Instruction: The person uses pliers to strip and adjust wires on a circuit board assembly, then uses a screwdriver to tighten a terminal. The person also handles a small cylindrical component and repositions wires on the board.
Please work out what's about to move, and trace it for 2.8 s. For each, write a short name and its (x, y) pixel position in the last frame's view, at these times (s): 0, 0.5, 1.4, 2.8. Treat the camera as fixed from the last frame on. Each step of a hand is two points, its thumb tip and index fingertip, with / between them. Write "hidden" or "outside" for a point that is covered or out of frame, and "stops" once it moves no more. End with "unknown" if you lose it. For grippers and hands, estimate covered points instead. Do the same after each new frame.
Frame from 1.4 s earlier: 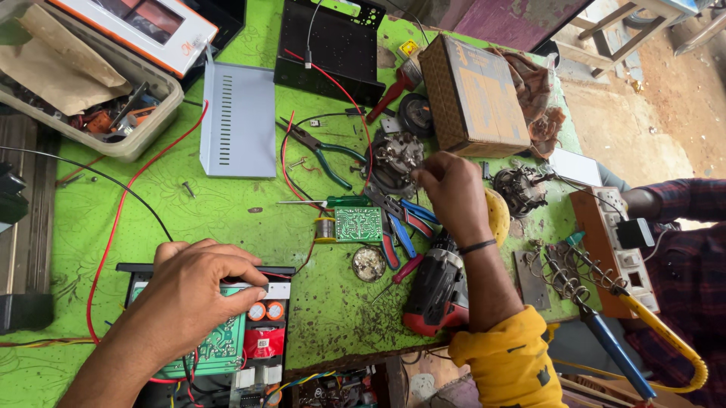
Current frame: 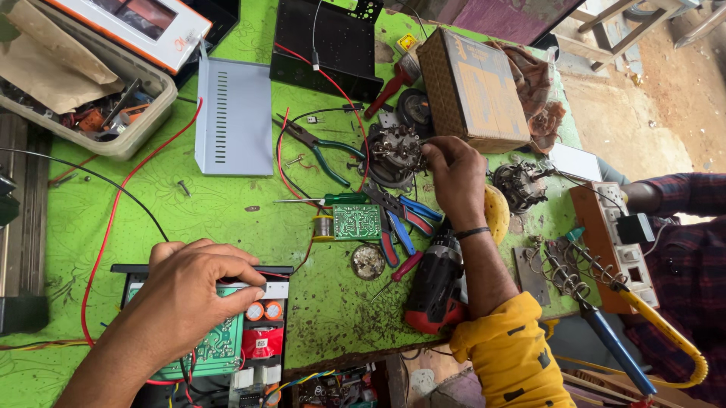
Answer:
right hand: (426, 147)/(429, 144) (440, 146)/(438, 137) (427, 152)/(431, 142) (404, 171)/(419, 149)

